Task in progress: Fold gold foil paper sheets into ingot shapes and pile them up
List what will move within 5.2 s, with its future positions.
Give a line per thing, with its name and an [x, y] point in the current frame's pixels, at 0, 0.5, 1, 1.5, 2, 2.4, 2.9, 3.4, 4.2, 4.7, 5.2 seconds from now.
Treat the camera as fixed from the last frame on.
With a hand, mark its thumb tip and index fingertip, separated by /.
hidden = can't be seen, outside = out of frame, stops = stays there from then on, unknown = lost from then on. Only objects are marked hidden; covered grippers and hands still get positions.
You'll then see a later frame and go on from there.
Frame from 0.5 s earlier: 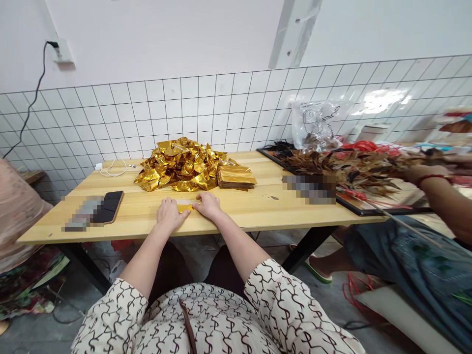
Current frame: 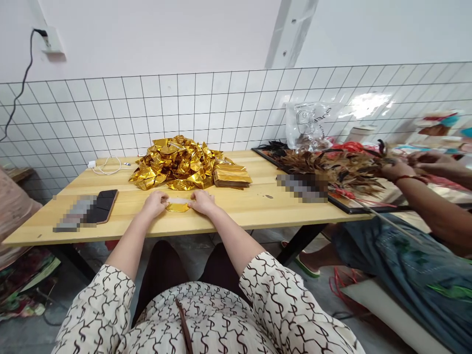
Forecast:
left hand: [164, 204]/[168, 201] [165, 204]/[167, 202] [165, 204]/[166, 205] [174, 210]/[174, 208] [176, 207]/[180, 208] [176, 208]/[180, 209] [176, 208]/[182, 209] [177, 207]/[183, 211] [176, 208]/[181, 211] [174, 209]/[174, 210] [171, 210]/[170, 209]
right hand: [187, 203]/[189, 200] [187, 203]/[187, 200] [189, 203]/[185, 205] [185, 210]/[185, 208] [187, 205]/[187, 206] [176, 209]/[176, 203] [178, 212]/[178, 206] [178, 213]/[177, 206] [179, 213]/[178, 204] [184, 213]/[183, 204] [187, 214]/[188, 204]

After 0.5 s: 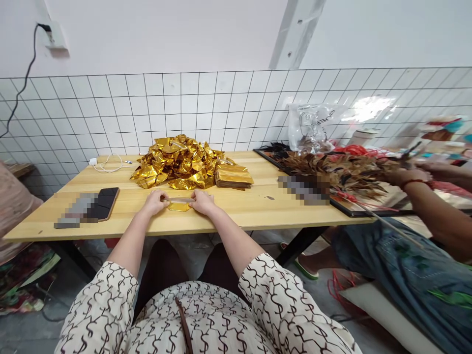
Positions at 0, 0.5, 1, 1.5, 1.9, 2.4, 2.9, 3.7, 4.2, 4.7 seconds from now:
left hand: [166, 203]/[168, 200] [166, 203]/[167, 204] [174, 209]/[174, 207] [176, 206]/[181, 208] [177, 207]/[181, 208] [177, 207]/[182, 208] [178, 206]/[184, 210] [177, 207]/[182, 210] [175, 208]/[175, 209] [172, 209]/[170, 207]
right hand: [188, 203]/[188, 200] [190, 203]/[186, 204] [186, 209]/[186, 207] [188, 204]/[188, 205] [177, 208]/[177, 202] [178, 212]/[179, 205] [179, 213]/[178, 205] [180, 212]/[179, 203] [185, 212]/[184, 203] [188, 213]/[189, 203]

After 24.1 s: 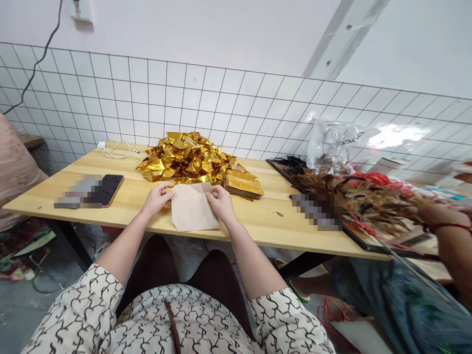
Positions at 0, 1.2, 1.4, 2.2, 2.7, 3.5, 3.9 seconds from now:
gold foil paper sheet: [194, 207] [188, 207] [189, 209] [189, 207] [188, 200] [189, 204] [190, 209]
left hand: [177, 190]/[175, 187] [174, 200]/[176, 195] [173, 199]/[174, 200] [176, 202]/[181, 202] [174, 203]/[176, 192] [186, 240]/[186, 210] [186, 254]/[189, 216]
right hand: [205, 192]/[208, 193] [182, 195]/[177, 190] [185, 192]/[180, 189] [192, 201]/[188, 204] [199, 206]/[198, 197] [183, 230]/[183, 209] [195, 241]/[196, 213]

